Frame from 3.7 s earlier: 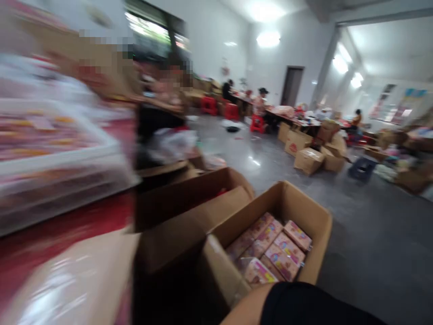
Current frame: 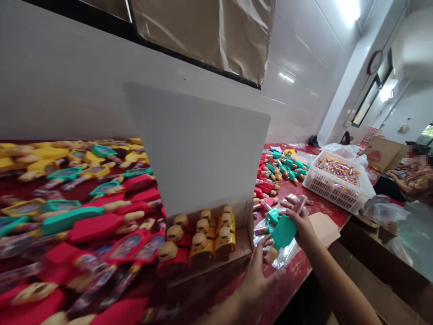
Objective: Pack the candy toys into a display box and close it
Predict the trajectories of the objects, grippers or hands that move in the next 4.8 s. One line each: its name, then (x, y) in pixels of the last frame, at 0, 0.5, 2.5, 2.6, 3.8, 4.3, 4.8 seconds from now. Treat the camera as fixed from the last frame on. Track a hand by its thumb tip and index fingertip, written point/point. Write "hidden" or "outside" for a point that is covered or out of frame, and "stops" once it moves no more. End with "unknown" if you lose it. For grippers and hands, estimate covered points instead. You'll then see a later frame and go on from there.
green candy toy: (284, 232) (254, 272) hidden (249, 216) (253, 227) (245, 225) hidden
green candy toy: (274, 217) (274, 217) (274, 217) (274, 217) (299, 226) (254, 235) (250, 225)
left hand: (278, 265)/(270, 241) (256, 272)/(256, 271) unknown
right hand: (284, 213)/(283, 200) (255, 286)/(266, 251) (251, 282)/(249, 287) (251, 282)/(249, 287) (316, 214)/(310, 218) (257, 228)/(258, 236) (242, 226)/(245, 223)

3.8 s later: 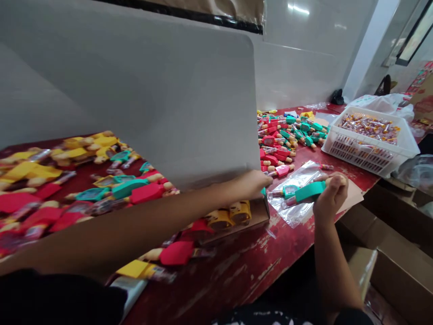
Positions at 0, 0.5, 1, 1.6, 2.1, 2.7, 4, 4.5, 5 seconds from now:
printed cardboard display box: (216, 199) (216, 199) (216, 199) (216, 199) (216, 199) (216, 199) (222, 206) (228, 237) (247, 230)
green candy toy: (310, 190) (264, 199) (262, 190) (258, 190) (257, 185) hidden (256, 202) hidden hidden
green candy toy: (290, 191) (290, 191) (290, 191) (290, 191) (299, 188) (266, 197) (259, 216) (259, 216) hidden
left hand: (262, 194)/(265, 191) (259, 186)/(261, 181) (262, 182)/(265, 177) (263, 180)/(265, 181) (262, 182)/(265, 181) (265, 181)/(263, 183) (202, 221)/(185, 196) unknown
right hand: (331, 177)/(324, 182) (267, 193)/(269, 199) (253, 191)/(256, 188) (300, 193)/(302, 190) (312, 172)/(307, 177) (269, 189)/(273, 191) (256, 216)/(258, 170) (293, 207)/(272, 184) (272, 245)/(284, 212)

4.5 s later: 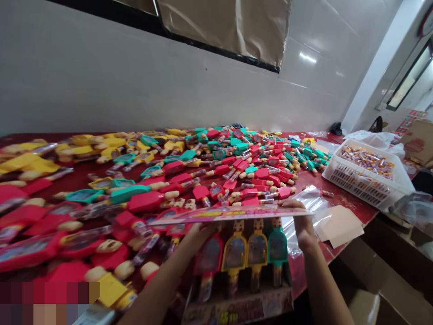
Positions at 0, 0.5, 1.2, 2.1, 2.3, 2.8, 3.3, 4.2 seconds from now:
printed cardboard display box: (240, 262) (248, 257) (246, 253) (246, 258) (244, 257) (243, 258) (248, 260) (226, 238)
right hand: (306, 235)/(283, 208) (274, 277)/(286, 239) (279, 264)/(282, 269) (281, 247)/(288, 246) (275, 211)/(273, 216) (263, 227)/(273, 224) (217, 219)/(232, 214) (177, 290)/(182, 277)

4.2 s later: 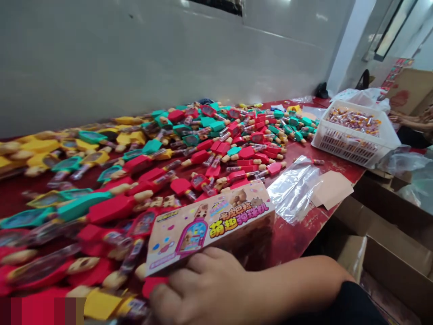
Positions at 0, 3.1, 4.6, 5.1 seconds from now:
printed cardboard display box: (211, 230) (219, 216) stops
clear plastic bag: (294, 190) (382, 272) (285, 234) (296, 240)
left hand: (234, 243)/(247, 238) (290, 154)/(282, 149) (255, 230)/(262, 220) (192, 246)/(173, 229)
right hand: (146, 312)/(157, 289) outside (335, 243)/(306, 246) unknown

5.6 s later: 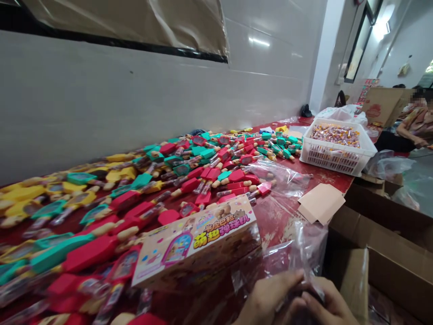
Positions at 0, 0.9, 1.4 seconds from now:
left hand: (301, 307)/(308, 274) outside/(300, 311) outside/(296, 286)
right hand: (306, 302)/(294, 286) outside outside

